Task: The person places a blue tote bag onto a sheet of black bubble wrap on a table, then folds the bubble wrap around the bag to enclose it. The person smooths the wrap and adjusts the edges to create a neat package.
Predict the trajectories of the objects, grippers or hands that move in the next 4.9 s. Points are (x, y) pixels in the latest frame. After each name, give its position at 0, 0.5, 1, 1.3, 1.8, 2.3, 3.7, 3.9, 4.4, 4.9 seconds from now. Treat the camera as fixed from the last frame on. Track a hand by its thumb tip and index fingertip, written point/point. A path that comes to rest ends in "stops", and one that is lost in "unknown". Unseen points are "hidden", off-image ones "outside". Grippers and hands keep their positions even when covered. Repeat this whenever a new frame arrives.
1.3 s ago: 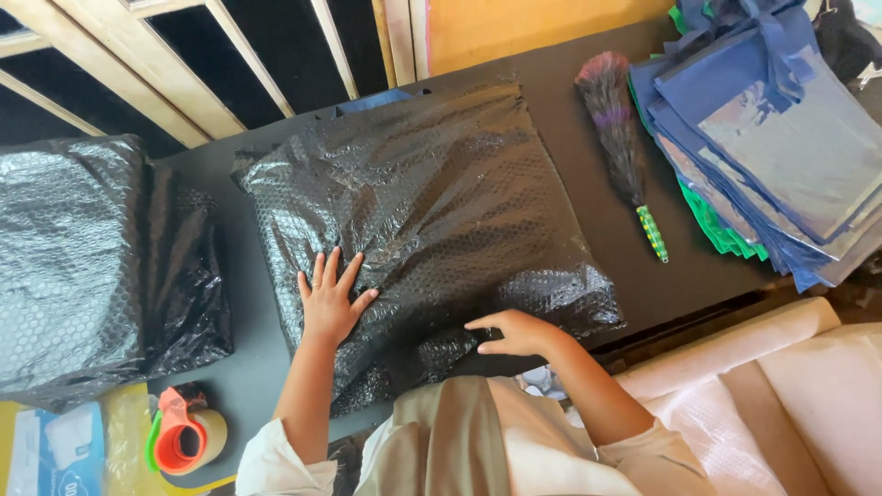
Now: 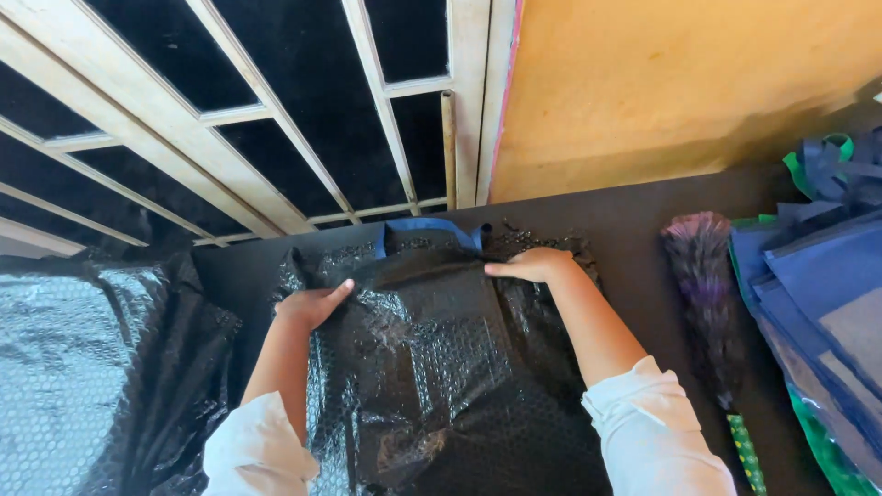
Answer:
black bubble wrap sheet: (448, 386) (445, 378) (445, 373) (448, 368) (444, 365) (442, 371) (463, 460) (464, 446) (449, 463) (430, 469)
left hand: (351, 279)/(340, 296) (348, 300)/(340, 291) (338, 279)/(339, 286) (366, 289)/(348, 287) (366, 288)/(348, 289) (333, 277)/(341, 271) outside outside outside outside
right hand: (474, 268)/(509, 265) (502, 258)/(510, 242) (486, 235)/(493, 225) (591, 202)/(594, 194) (574, 206)/(580, 205) (465, 250)/(470, 239) outside/(510, 462) outside outside outside

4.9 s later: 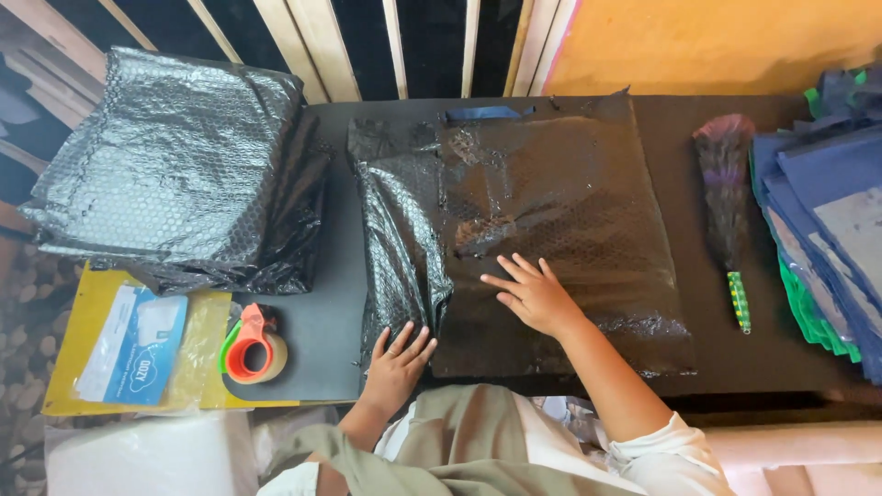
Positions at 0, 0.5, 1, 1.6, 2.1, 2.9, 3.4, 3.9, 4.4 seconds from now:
left hand: (420, 359)/(436, 341) (360, 448)/(390, 371) outside/(162, 425) (449, 371)/(453, 300) (449, 326)/(444, 331) (438, 315)/(438, 277) (432, 311)/(439, 269) (456, 299)/(436, 258) (446, 289)/(443, 264)
right hand: (500, 293)/(482, 278) (485, 328)/(474, 286) (478, 298)/(478, 270) (477, 255)/(474, 251) (466, 269)/(465, 264) (455, 234)/(457, 226) (447, 246)/(445, 233) (466, 241)/(448, 230) (459, 264)/(446, 241)

